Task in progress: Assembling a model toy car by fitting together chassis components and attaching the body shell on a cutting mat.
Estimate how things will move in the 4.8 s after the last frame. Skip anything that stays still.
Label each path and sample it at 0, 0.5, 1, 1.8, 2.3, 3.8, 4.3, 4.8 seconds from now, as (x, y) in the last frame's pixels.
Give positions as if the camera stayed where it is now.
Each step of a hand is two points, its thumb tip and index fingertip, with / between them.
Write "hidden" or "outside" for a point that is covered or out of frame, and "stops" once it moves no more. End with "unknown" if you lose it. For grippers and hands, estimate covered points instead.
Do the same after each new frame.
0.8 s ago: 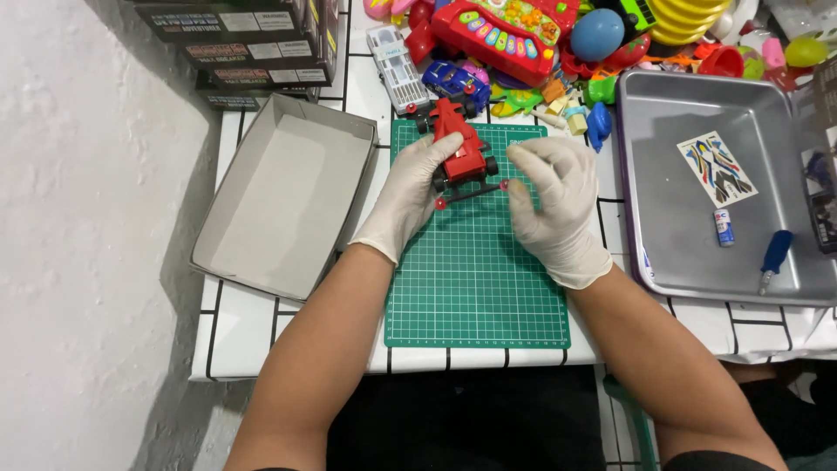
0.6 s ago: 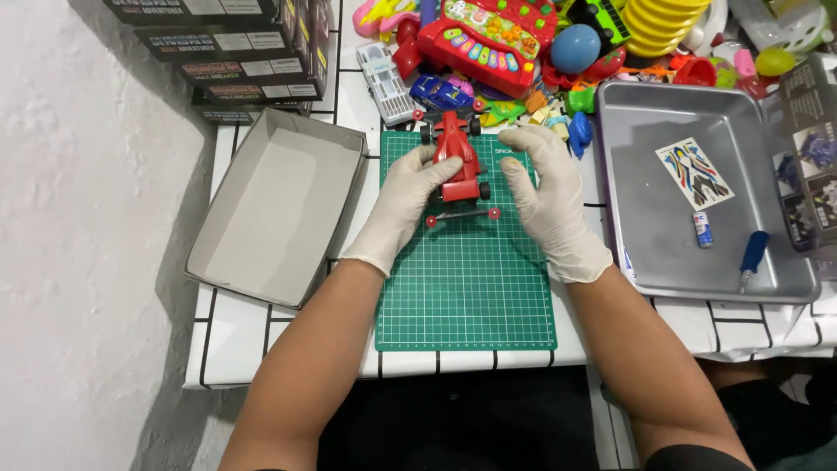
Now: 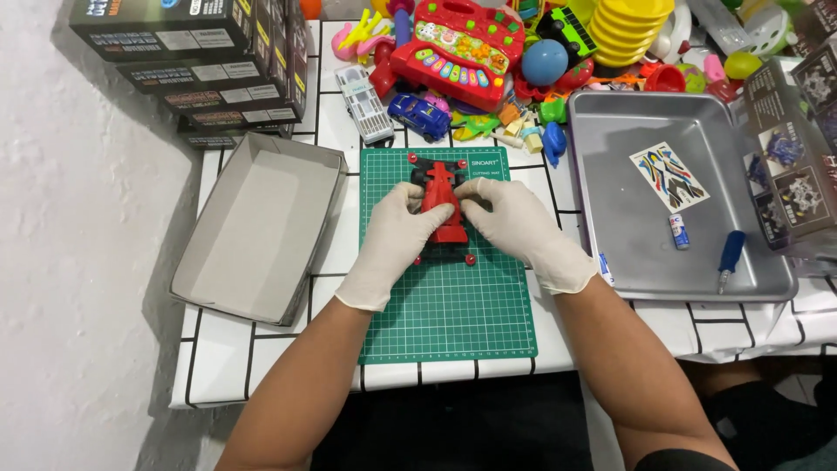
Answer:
red model race car: (442, 207) (445, 216) (446, 216) (441, 218) (441, 218) (315, 200) (303, 228) (302, 234)
open gray cardboard box: (259, 228) (259, 228) (259, 228) (282, 234) (295, 240) stops
left hand: (459, 208)/(433, 197) (453, 213)/(432, 205) (442, 207)/(419, 202) (338, 306)/(336, 308) (382, 300)/(342, 242) (291, 276)/(269, 216) (277, 286)/(266, 239) (295, 262)/(271, 186)
right hand: (463, 204)/(455, 192) (468, 210)/(457, 200) (491, 182)/(473, 169) (491, 198)/(481, 190) (457, 263)/(476, 204) (329, 271)/(340, 208) (306, 288)/(326, 236) (359, 253)/(378, 198)

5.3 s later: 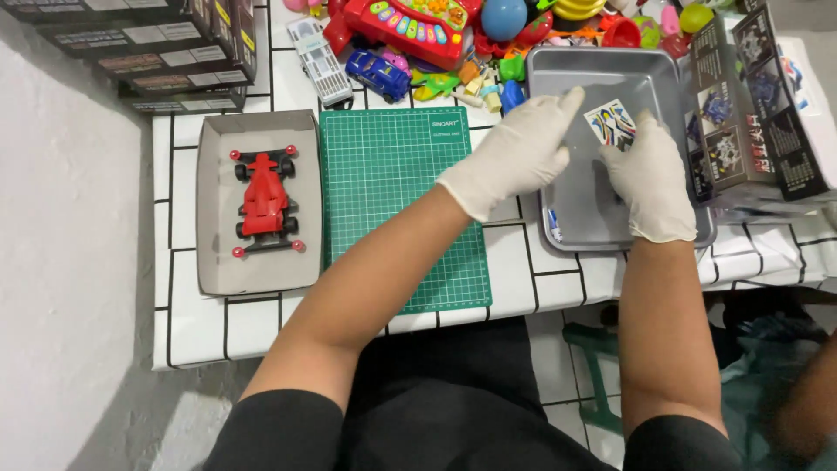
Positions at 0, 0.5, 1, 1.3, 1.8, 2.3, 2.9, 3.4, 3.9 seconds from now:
colorful decal sticker sheet: (615, 128) (624, 131) (624, 131) (622, 117) (571, 116) (338, 170) (249, 208) (257, 208) (262, 213)
left hand: (564, 147)/(584, 94) (600, 154)/(603, 97) (605, 130)/(607, 99) (605, 107)/(606, 81) (552, 77)/(581, 29) (334, 185)/(324, 154) (240, 209)/(225, 174) (253, 219)/(242, 198) (241, 208)/(204, 172)
right hand: (606, 150)/(629, 138) (610, 155)/(634, 145) (615, 155)/(633, 141) (618, 142)/(630, 123) (579, 131)/(581, 135) (368, 187)/(375, 152) (285, 223)/(293, 185) (295, 246)/(297, 203) (308, 233)/(303, 202)

